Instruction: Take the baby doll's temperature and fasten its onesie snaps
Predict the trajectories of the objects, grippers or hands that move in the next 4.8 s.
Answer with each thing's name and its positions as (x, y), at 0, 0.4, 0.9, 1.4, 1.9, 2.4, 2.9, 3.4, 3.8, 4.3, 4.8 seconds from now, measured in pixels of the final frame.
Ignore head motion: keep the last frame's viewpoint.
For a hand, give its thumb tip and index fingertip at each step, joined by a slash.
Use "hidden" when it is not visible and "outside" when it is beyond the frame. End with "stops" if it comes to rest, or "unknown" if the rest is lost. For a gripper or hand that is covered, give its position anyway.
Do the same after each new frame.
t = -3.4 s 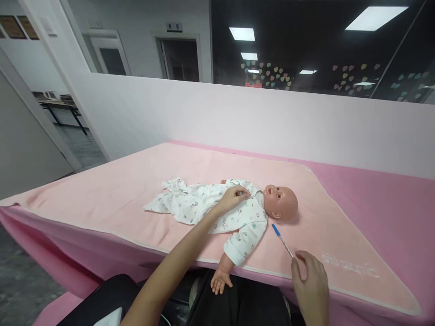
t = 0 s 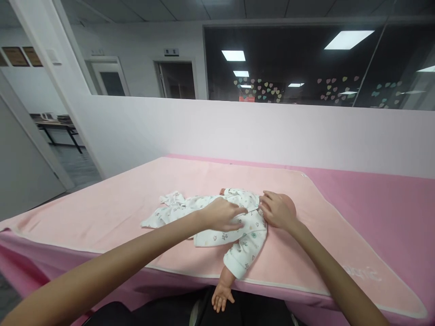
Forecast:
left hand: (240, 217)/(243, 210) (243, 189)/(238, 192) (242, 191)/(233, 196) stops
right hand: (262, 202)/(260, 203) (271, 190)/(271, 199) (286, 193)/(274, 198) (288, 191)/(283, 192) (288, 193)/(283, 194) (285, 192)/(276, 196) (285, 195)/(280, 198) (281, 193)/(276, 193) (283, 191)/(277, 194) (288, 192)/(273, 198) (285, 196)/(275, 196)

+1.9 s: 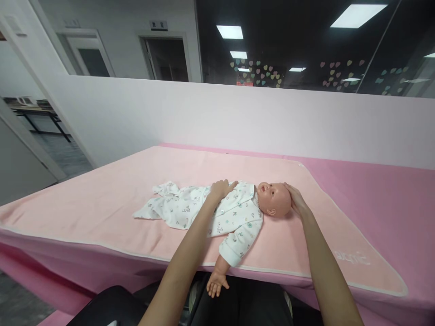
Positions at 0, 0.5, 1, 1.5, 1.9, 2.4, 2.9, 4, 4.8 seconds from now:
right hand: (284, 183)/(279, 185) (281, 183)/(272, 187) (281, 186)/(276, 188) (277, 184)/(272, 184) (279, 182)/(273, 184) (284, 183)/(269, 188) (281, 186)/(271, 187) (275, 184)/(275, 182) (283, 183)/(272, 186)

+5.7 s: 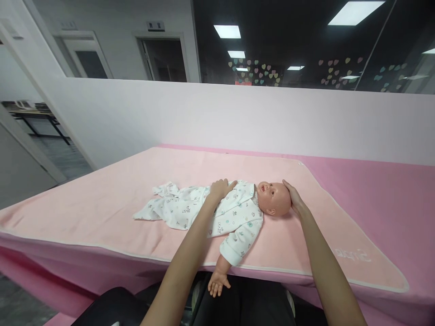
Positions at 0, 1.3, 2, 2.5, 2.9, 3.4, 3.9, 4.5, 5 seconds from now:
glass thermometer with blue end: hidden hidden hidden hidden hidden hidden hidden (264, 153) (291, 231)
left hand: (236, 182)/(227, 187) (236, 182)/(227, 187) (236, 174)/(238, 179) (250, 198)/(248, 198) (230, 180)/(231, 181) (238, 177)/(236, 177) (233, 177)/(236, 180) (251, 193)/(249, 196) (225, 207)/(228, 198)
right hand: (282, 180)/(275, 185) (283, 180)/(273, 186) (282, 180)/(269, 188) (281, 180)/(270, 187) (281, 181)/(273, 187) (272, 181)/(269, 182) (252, 186)/(253, 189) (292, 145)/(291, 144) (310, 243)/(310, 239)

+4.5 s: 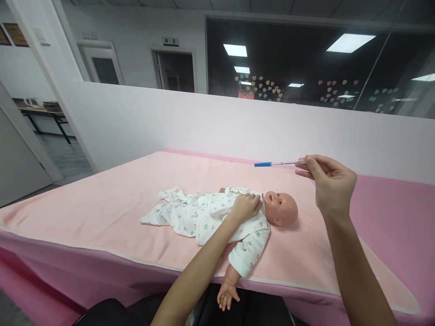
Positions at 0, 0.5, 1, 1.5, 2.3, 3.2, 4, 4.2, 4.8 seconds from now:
glass thermometer with blue end: (279, 164) (299, 243) (298, 250) stops
left hand: (258, 202)/(257, 205) (234, 215)/(237, 206) (213, 219)/(221, 217) (210, 193)/(219, 192) (246, 199)/(250, 202) (253, 202)/(253, 202) (251, 203)/(254, 201) (252, 204)/(255, 200) (251, 199)/(253, 199)
right hand: (309, 159)/(306, 157) (320, 256)/(318, 252) (268, 225)/(261, 222) (255, 209)/(249, 202) (255, 209)/(247, 206) (256, 206)/(251, 203) (255, 207)/(251, 204) (256, 206)/(253, 204) (252, 207)/(250, 203)

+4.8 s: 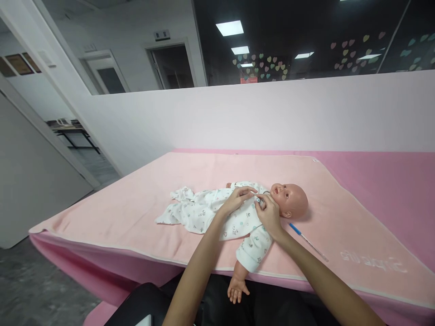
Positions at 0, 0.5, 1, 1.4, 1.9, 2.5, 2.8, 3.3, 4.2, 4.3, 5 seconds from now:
left hand: (255, 194)/(258, 193) (244, 190)/(243, 197) (239, 203)/(242, 202) (236, 203)/(242, 203) (242, 208)/(244, 205) stops
right hand: (258, 201)/(255, 197) (260, 200)/(256, 196) (245, 204)/(245, 205) (245, 205)/(242, 206) (246, 203)/(244, 206) stops

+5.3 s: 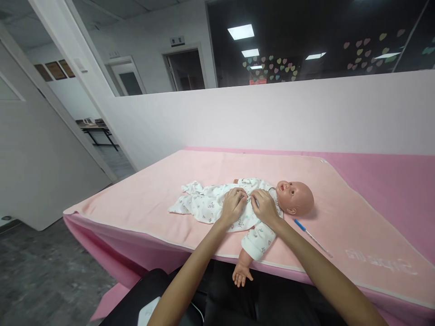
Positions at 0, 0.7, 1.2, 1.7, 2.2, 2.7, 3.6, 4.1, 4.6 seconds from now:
left hand: (245, 197)/(247, 200) (248, 201)/(248, 200) (231, 205)/(235, 201) (231, 206)/(236, 199) (233, 205)/(237, 204) (233, 207)/(236, 202) (234, 209)/(238, 201) (233, 207)/(235, 201) (229, 206)/(233, 202)
right hand: (254, 197)/(250, 201) (254, 198)/(250, 200) (255, 200)/(248, 199) (237, 205)/(233, 200) (237, 202)/(237, 205) stops

